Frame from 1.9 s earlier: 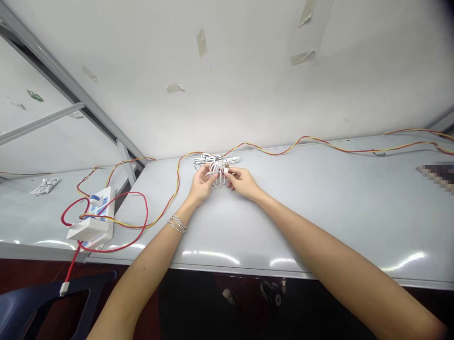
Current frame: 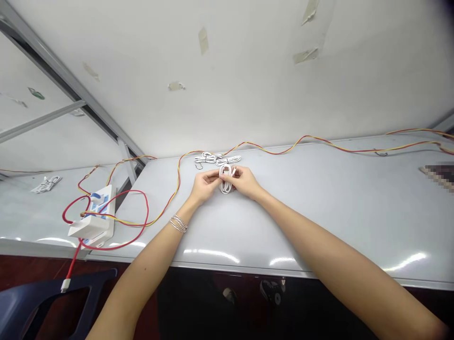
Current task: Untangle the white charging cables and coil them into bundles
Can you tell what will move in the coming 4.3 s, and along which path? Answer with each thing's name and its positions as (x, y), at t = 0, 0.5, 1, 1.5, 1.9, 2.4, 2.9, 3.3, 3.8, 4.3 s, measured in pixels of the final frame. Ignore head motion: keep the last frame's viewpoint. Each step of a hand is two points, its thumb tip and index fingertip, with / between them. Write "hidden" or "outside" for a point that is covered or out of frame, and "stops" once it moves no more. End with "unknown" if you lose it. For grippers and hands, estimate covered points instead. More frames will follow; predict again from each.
coiled white charging cable: (226, 178) (224, 178) (224, 178) (224, 177) (223, 177) (222, 178) (219, 179) (215, 177) (219, 178) (221, 176)
left hand: (227, 178)/(228, 172) (223, 176)/(221, 171) (224, 175)/(220, 171) (225, 176)/(218, 174) (222, 174)/(221, 173) (224, 177)/(222, 172) (226, 179)/(220, 175) (222, 177)/(218, 173) (222, 173)/(223, 171) (225, 178)/(226, 171)
right hand: (221, 175)/(227, 178) (220, 175)/(221, 175) (221, 175)/(223, 174) (220, 175)/(224, 175) (222, 173)/(219, 175) (222, 175)/(221, 173) (221, 179)/(225, 176) (218, 185)/(222, 177) (219, 181)/(224, 173) (219, 180)/(226, 176)

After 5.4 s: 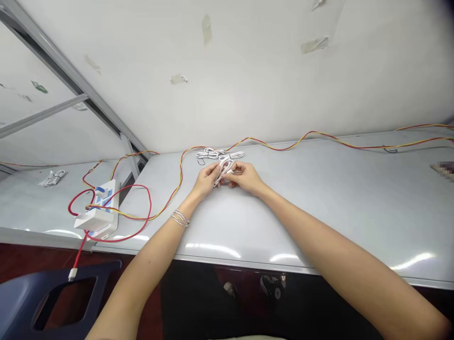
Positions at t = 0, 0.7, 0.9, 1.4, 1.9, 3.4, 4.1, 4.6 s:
left hand: (225, 166)/(228, 165) (226, 171)/(228, 178) (228, 175)/(227, 185) (227, 181)/(226, 187) (228, 174)/(225, 185) (226, 171)/(223, 156) (226, 172)/(219, 166) (225, 172)/(221, 170)

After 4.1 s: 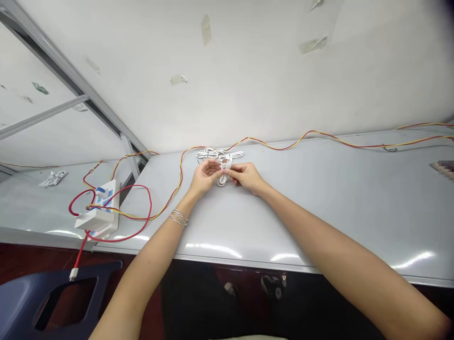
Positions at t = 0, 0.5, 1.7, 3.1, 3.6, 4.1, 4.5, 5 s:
left hand: (226, 172)/(219, 166) (225, 171)/(221, 170) (223, 174)/(228, 176) (228, 180)/(232, 184) (225, 175)/(230, 179) (226, 172)/(226, 167) (226, 173)/(222, 169) (226, 173)/(220, 168)
right hand: (222, 171)/(225, 176) (222, 171)/(223, 175) (221, 172)/(228, 180) (219, 177)/(227, 180) (220, 170)/(229, 179) (227, 167)/(225, 163) (227, 168)/(231, 162) (225, 162)/(225, 168)

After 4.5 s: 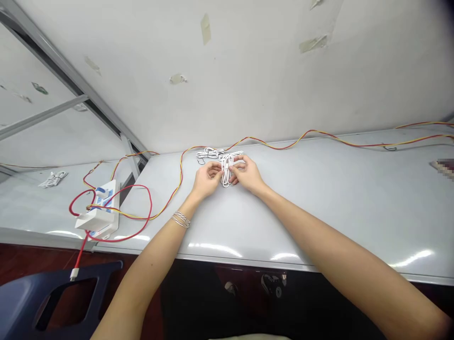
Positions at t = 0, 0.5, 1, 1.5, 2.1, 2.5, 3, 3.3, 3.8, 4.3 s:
left hand: (225, 173)/(222, 168) (226, 172)/(219, 168) (226, 171)/(215, 162) (225, 169)/(223, 166) (223, 164)/(222, 163) (224, 166)/(220, 162) (226, 171)/(222, 162) (225, 173)/(220, 164) (226, 171)/(224, 163) (225, 168)/(224, 164)
right hand: (226, 167)/(231, 161) (225, 161)/(225, 168) (222, 168)/(224, 169) (225, 161)/(233, 166) (223, 161)/(230, 166) (223, 172)/(227, 168) (225, 170)/(226, 168) (225, 167)/(227, 164) stops

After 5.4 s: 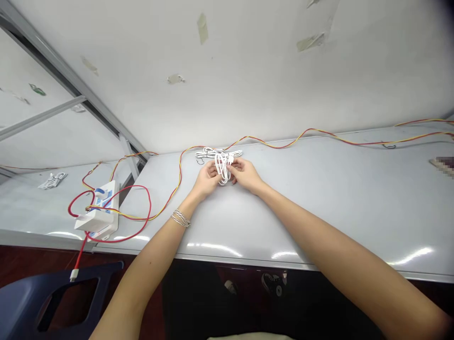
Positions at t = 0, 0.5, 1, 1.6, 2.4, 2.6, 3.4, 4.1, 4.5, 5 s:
left hand: (227, 176)/(223, 162) (229, 176)/(224, 164) (226, 175)/(226, 161) (218, 169)/(219, 167) (224, 171)/(222, 167) (226, 171)/(223, 167) (225, 171)/(220, 165) (223, 173)/(222, 161) (223, 172)/(221, 162) (226, 171)/(225, 163)
right hand: (224, 167)/(226, 165) (222, 171)/(223, 167) (223, 170)/(224, 169) (227, 163)/(229, 165) (224, 167)/(227, 164) (224, 168)/(227, 165) (226, 170)/(223, 162) (224, 172)/(223, 156) (226, 173)/(227, 159) (223, 170)/(227, 163)

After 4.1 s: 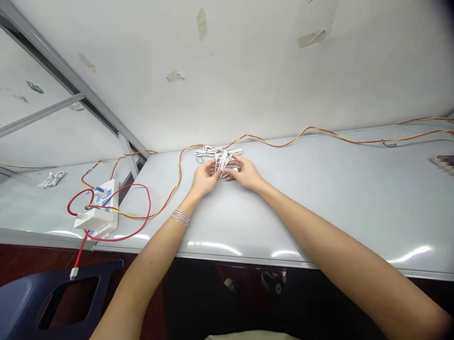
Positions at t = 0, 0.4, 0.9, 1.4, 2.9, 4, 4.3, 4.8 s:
left hand: (223, 171)/(222, 160) (223, 171)/(221, 161) (226, 170)/(225, 161) (228, 170)/(226, 160) (227, 168)/(230, 166) (230, 171)/(232, 180) stops
right hand: (224, 170)/(223, 154) (226, 172)/(227, 157) (223, 168)/(227, 161) (225, 168)/(225, 161) (220, 171)/(223, 162) (220, 169)/(227, 166) stops

